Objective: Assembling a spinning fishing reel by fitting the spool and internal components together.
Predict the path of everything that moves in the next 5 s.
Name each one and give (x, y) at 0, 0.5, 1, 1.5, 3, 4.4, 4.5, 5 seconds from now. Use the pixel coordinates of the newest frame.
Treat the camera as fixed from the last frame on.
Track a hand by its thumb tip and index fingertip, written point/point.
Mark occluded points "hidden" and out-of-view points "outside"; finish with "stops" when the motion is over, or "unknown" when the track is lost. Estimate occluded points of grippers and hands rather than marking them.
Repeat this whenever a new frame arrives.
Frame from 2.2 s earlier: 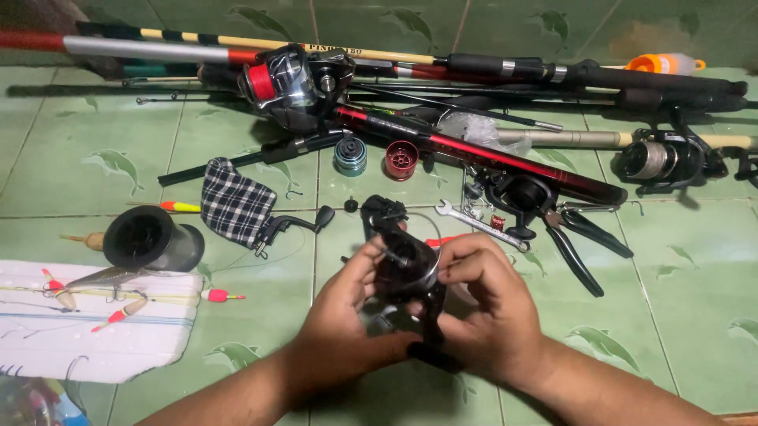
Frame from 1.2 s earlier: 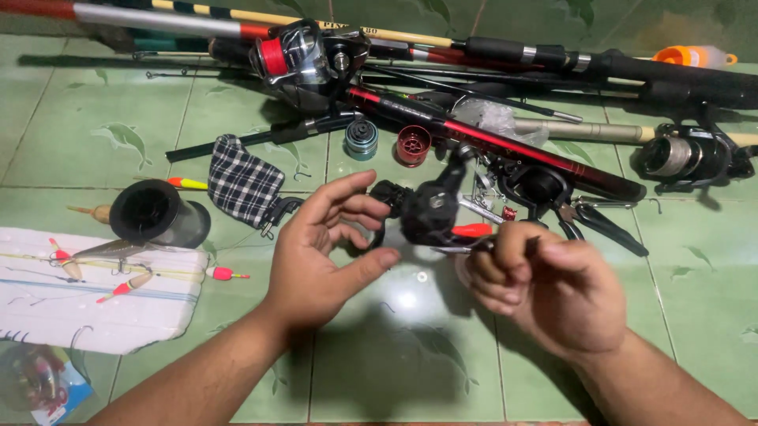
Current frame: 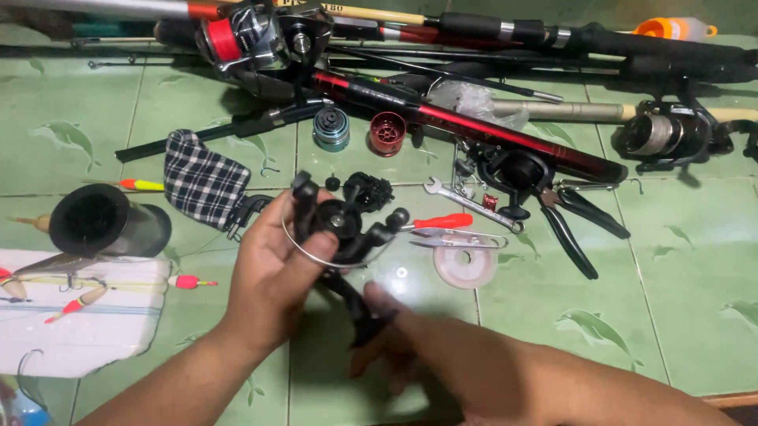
black spinning reel body: (338, 234) (332, 232) (347, 239) (352, 243) (301, 203) (348, 233) (353, 238) (356, 232)
left hand: (324, 245)/(332, 205) (304, 222)/(335, 195) (330, 253)/(345, 211) (340, 257)/(351, 215) (258, 178)/(305, 175) (328, 209)/(350, 208) (337, 217)/(357, 215) (335, 212)/(357, 211)
right hand: (388, 313)/(357, 375) (496, 212)/(493, 196) (499, 220)/(497, 201) (496, 219)/(496, 207) (414, 274)/(427, 264) (424, 241)/(421, 232) (427, 243)/(421, 240) (492, 211)/(473, 211)

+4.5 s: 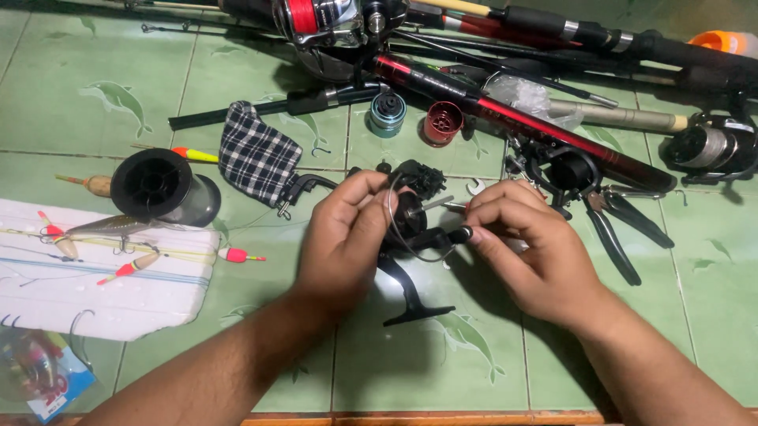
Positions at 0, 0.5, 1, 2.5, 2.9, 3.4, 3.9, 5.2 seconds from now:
black spinning reel body: (403, 225) (406, 219) (406, 224) (422, 246) (419, 245) (426, 252) (426, 252) (409, 235)
small white toothed washer: (449, 263) (449, 263) (450, 264) (493, 231) (486, 231) (485, 233) (463, 237) (419, 224)
left hand: (390, 202)/(408, 202) (387, 196)/(407, 198) (389, 201)/(406, 203) (432, 244)/(436, 229) (431, 246)/(433, 229) (426, 235)/(439, 233) (420, 231)/(440, 233) (381, 199)/(415, 222)
right hand: (472, 236)/(467, 233) (540, 209)/(522, 207) (457, 274)/(457, 256) (501, 241)/(498, 229) (494, 244)/(500, 229) (490, 248)/(500, 239) (492, 292)/(476, 259) (501, 254)/(494, 198)

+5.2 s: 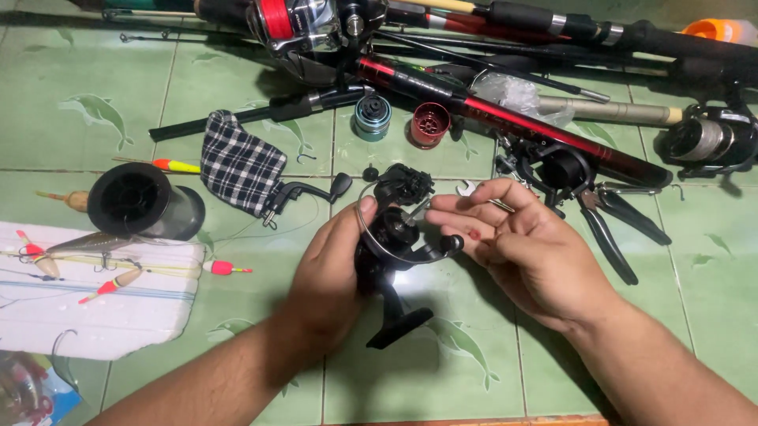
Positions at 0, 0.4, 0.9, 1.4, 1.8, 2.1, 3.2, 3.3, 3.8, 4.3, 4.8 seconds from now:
black spinning reel body: (391, 240) (393, 247) (402, 255) (419, 271) (419, 272) (419, 272) (414, 267) (414, 267) (417, 269) (423, 274) (414, 267)
small white toothed washer: (399, 228) (402, 236) (408, 242) (425, 260) hidden hidden hidden hidden hidden hidden (436, 259)
small red washer: (474, 233) (472, 235) (472, 236) hidden hidden hidden (474, 255) (472, 255) (461, 262) (449, 269) (439, 259)
left hand: (361, 205)/(397, 227) (376, 212)/(407, 224) (385, 220)/(413, 233) (406, 245)/(421, 251) (412, 251)/(424, 257) (414, 253)/(425, 260) (415, 257)/(424, 253) (414, 258)/(423, 255) (416, 259)/(423, 255) (405, 249)/(429, 257) (394, 234)/(420, 252)
right hand: (486, 255)/(476, 200) (483, 251)/(485, 215) (481, 241)/(489, 215) (503, 252)/(524, 205) (487, 271)/(513, 186) (483, 276)/(505, 187) (476, 265)/(484, 250) (477, 263)/(478, 249) (467, 271)/(469, 255) (460, 285)/(456, 264) (480, 282)/(457, 252)

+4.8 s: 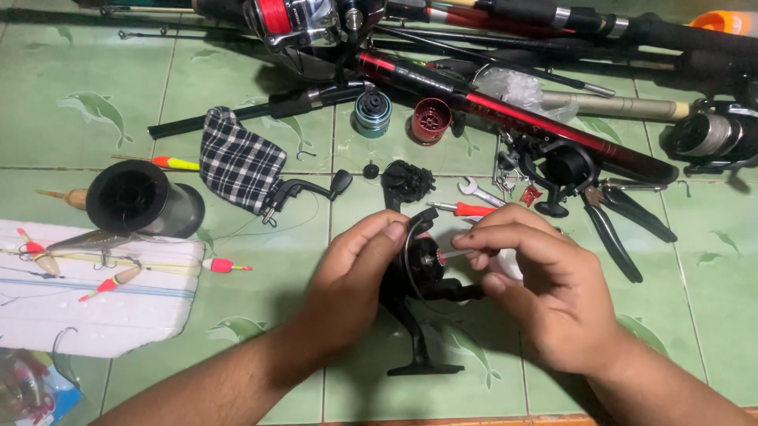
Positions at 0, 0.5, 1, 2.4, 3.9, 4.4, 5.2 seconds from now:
black spinning reel body: (416, 265) (347, 220) (240, 150) (485, 353) (464, 342) (454, 343) (449, 342)
round black drag knob: (373, 104) (373, 104) (373, 104) (373, 104) (373, 104) (368, 107) (349, 206)
small white toothed washer: (438, 257) (359, 202) (236, 123) (487, 358) (476, 342) stops
small red washer: (442, 257) (359, 202) (236, 122) (487, 358) (477, 342) stops
left hand: (396, 231)/(423, 249) (315, 176)/(362, 182) (188, 104)/(255, 128) (460, 384)/(500, 343) (455, 378)/(473, 324) (453, 381)/(473, 329) (449, 377)/(467, 325)
right hand: (484, 281)/(460, 250) (553, 230)/(498, 208) (442, 244)/(427, 216) (578, 182)/(576, 171) (454, 252)/(457, 235) (381, 126)/(363, 86) (368, 220)/(353, 202)

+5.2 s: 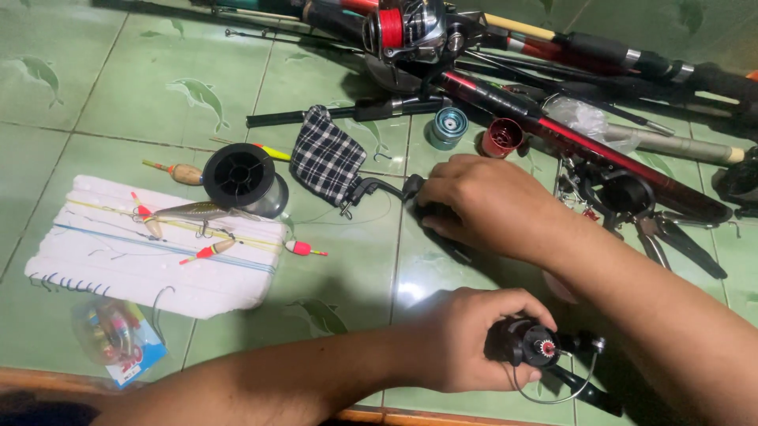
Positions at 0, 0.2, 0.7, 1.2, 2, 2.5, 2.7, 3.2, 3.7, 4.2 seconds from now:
black spinning reel body: (531, 344) (529, 344) (521, 290) (489, 233) (472, 202) (516, 208) (516, 208) (516, 208) (516, 208) (471, 207)
blue metal spool with line: (447, 128) (447, 128) (446, 126) (553, 125) (554, 185) (525, 226) (502, 250) (496, 258) (517, 265) (575, 199)
small white toothed washer: (546, 348) (545, 347) (533, 288) (502, 224) hidden hidden hidden hidden hidden hidden
small red washer: (547, 348) (546, 347) (534, 288) (502, 224) (463, 191) hidden hidden hidden hidden (458, 194)
left hand: (521, 379)/(540, 332) (519, 379)/(539, 330) (518, 309)/(531, 263) (508, 256)/(492, 213) (475, 225)/(443, 145) (534, 282)/(508, 192) (547, 294)/(520, 218) (527, 286)/(515, 230) (537, 292)/(517, 220) (471, 242)/(438, 196)
right hand: (440, 224)/(428, 205) (445, 191)/(439, 174) (468, 142)/(468, 126) (578, 156)/(583, 134) (583, 212)/(592, 192) (567, 258)/(569, 239) (542, 282)/(550, 266) (585, 290)/(584, 228) (538, 302)/(547, 243) (604, 233)/(614, 163)

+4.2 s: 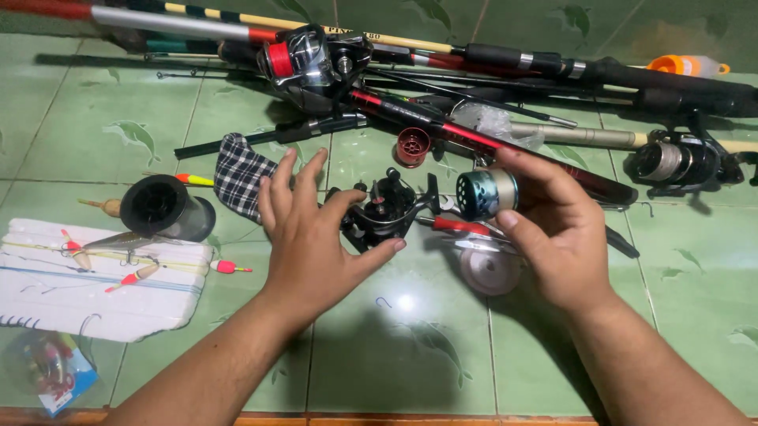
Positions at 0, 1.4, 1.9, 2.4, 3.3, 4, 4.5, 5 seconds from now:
black spinning reel body: (386, 211) (409, 254) (404, 252) (405, 252) (411, 276) (412, 265) (400, 291) (405, 286)
blue metal spool with line: (487, 193) (459, 227) (452, 229) (446, 238) (446, 265) (444, 262) (438, 289) (447, 283)
left hand: (396, 244)/(362, 204) (412, 291)/(421, 267) (409, 285)/(418, 265) (410, 293)/(415, 260) (425, 323)/(419, 268) (413, 295)/(417, 249) (420, 338)/(420, 261) (430, 330)/(427, 261)
right hand: (503, 222)/(505, 156) (492, 235)/(461, 195) (479, 244)/(459, 195) (474, 263)/(455, 209) (467, 289)/(471, 247) (472, 293)/(448, 231) (444, 310)/(473, 295) (467, 307)/(468, 284)

